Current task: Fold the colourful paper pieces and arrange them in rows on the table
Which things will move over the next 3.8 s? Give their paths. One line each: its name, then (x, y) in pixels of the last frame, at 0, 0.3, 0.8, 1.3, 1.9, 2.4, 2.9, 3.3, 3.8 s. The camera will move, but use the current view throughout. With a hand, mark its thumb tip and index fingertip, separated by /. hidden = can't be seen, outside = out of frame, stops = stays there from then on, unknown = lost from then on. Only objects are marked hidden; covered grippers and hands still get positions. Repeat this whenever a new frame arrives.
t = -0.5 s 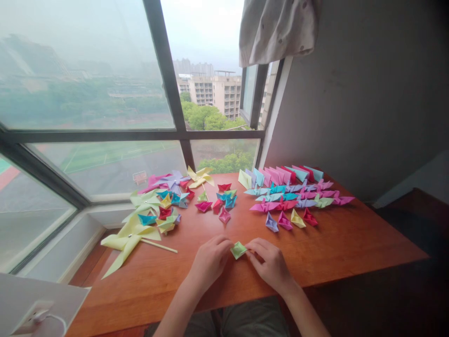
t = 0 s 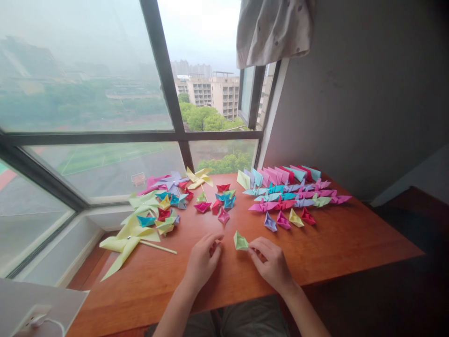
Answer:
light green paper boat: (241, 242) (282, 224) (321, 214) stops
right hand: (253, 250)/(249, 251) (292, 236)/(289, 235) (329, 221)/(328, 218) (327, 221)/(325, 219) (328, 222)/(325, 218) (328, 222)/(325, 218) (328, 222)/(325, 218) (333, 221)/(330, 216) (252, 235)/(247, 229)

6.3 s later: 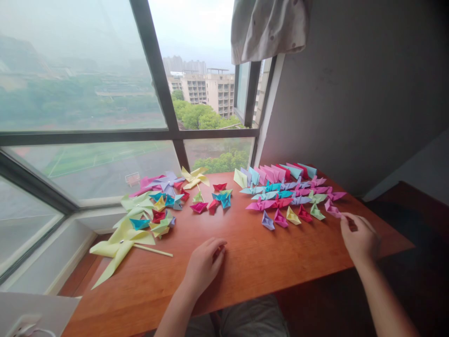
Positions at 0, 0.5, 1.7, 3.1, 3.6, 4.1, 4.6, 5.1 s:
magenta paper boat: (199, 207) (199, 207) (199, 207) (199, 207) (199, 207) (200, 208) (220, 231) (236, 251)
left hand: (223, 250)/(229, 247) (223, 249)/(228, 247) (223, 249)/(228, 248) (222, 249)/(228, 248) (193, 214)/(195, 206) (195, 213)/(199, 213) (208, 232)/(214, 232) (225, 251)/(232, 251)
right hand: (343, 218)/(341, 214) (337, 217)/(335, 213) (336, 217)/(334, 213) (328, 224)/(324, 219) (252, 250)/(244, 249) (252, 248)/(244, 247) (252, 246)/(245, 243) (249, 250)/(244, 249)

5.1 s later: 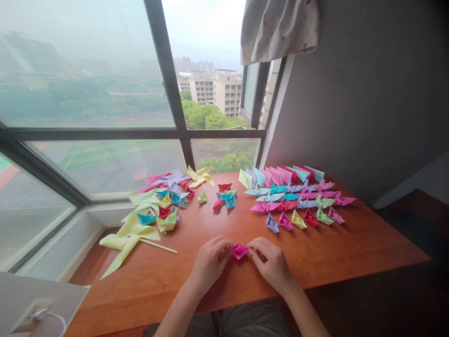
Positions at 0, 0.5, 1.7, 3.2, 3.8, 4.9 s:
magenta paper boat: (239, 251) (237, 250) (352, 213) stops
left hand: (228, 250)/(235, 251) (225, 250)/(232, 249) (226, 246)/(231, 243) (226, 247)/(232, 244) (224, 244)/(230, 239) (220, 207)/(219, 203)
right hand: (252, 250)/(247, 249) (252, 251)/(246, 252) (363, 221)/(359, 218) (343, 221)/(341, 215) (245, 240)/(236, 236) (247, 241)/(238, 237)

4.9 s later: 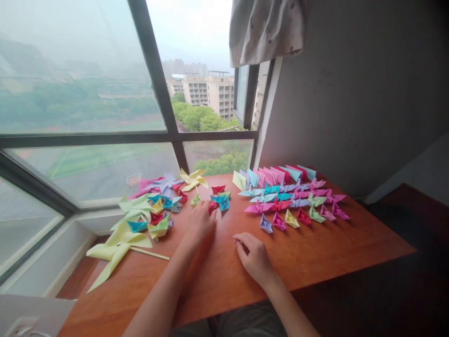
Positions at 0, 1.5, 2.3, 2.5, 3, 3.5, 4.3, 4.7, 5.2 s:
red paper boat: (213, 207) (229, 244) (226, 249) (226, 249) (226, 246) (225, 247) (226, 245) (226, 245) (226, 241)
left hand: (214, 211)/(212, 207) (226, 240)/(229, 242) (219, 251)/(223, 249) (220, 252)/(225, 251) (223, 249)/(227, 254) (222, 251)/(225, 251) (222, 249)/(225, 252) (218, 244)/(222, 247) (213, 241)/(215, 244)
right hand: (240, 244)/(232, 240) (236, 246)/(230, 243) (235, 246)/(230, 247) (234, 248)/(229, 249) (231, 248)/(228, 252) (232, 248)/(227, 250) (233, 247)/(228, 250) (239, 244)/(236, 247) (242, 242)/(239, 245)

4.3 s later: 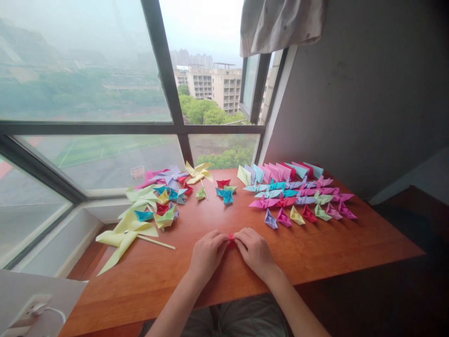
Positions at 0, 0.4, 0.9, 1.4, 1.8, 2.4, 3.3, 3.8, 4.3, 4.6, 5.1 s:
red paper boat: (232, 238) (232, 237) (232, 233) (236, 232) (352, 210) (362, 208) (359, 208) stops
left hand: (227, 241)/(229, 244) (223, 236)/(227, 239) (219, 232)/(220, 236) (213, 231)/(216, 226) (219, 235)/(222, 231) (219, 234)/(222, 231) (219, 234)/(222, 231) (220, 234)/(222, 232) (219, 235)/(222, 233) (216, 235)/(221, 232) (156, 222)/(156, 217)
right hand: (238, 239)/(233, 243) (244, 237)/(241, 240) (247, 235)/(244, 238) (251, 239)/(244, 238) (360, 220)/(358, 217) (367, 218)/(364, 216) (362, 218)/(363, 213) (364, 218)/(363, 214) (375, 220)/(375, 212) (291, 223)/(288, 218) (249, 235)/(243, 234)

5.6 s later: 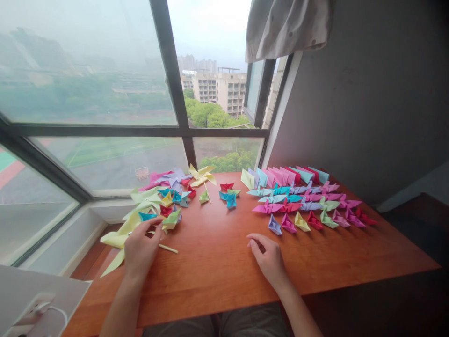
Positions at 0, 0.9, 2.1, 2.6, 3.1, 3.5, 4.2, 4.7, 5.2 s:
light green paper boat: (171, 220) (234, 246) (293, 245) (289, 240) (287, 237) stops
left hand: (162, 225)/(162, 220) (220, 243)/(226, 241) (222, 247)/(228, 244) (221, 248)/(227, 245) (222, 248)/(228, 245) (222, 248)/(229, 245) (222, 247)/(229, 245) (227, 213)/(230, 210) (227, 212)/(229, 216)
right hand: (253, 241)/(247, 240) (246, 248)/(242, 246) (305, 255)/(303, 253) (296, 250)/(295, 246) (296, 246)/(293, 244) (295, 246)/(293, 243) (291, 251)/(289, 244) (265, 256)/(258, 248) (267, 256)/(259, 249)

